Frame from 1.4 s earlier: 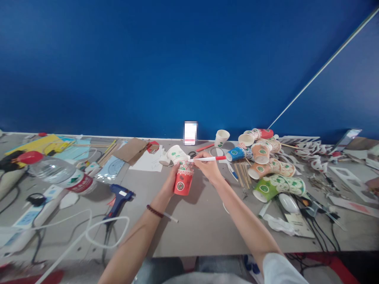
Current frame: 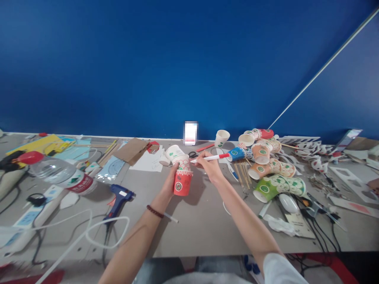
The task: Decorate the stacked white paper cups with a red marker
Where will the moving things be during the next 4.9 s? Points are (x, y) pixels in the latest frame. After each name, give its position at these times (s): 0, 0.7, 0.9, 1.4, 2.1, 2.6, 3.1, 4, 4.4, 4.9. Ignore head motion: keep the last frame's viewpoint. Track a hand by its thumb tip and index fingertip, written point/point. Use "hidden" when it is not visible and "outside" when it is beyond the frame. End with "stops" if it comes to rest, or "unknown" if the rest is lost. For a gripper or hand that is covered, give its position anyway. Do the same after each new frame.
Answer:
right hand: (196, 160)/(200, 161) (193, 164)/(194, 164) (192, 164)/(193, 164) (193, 164)/(193, 163) (194, 162)/(195, 163) (195, 163)/(198, 163) (195, 163)/(199, 165) (192, 163)/(194, 162) stops

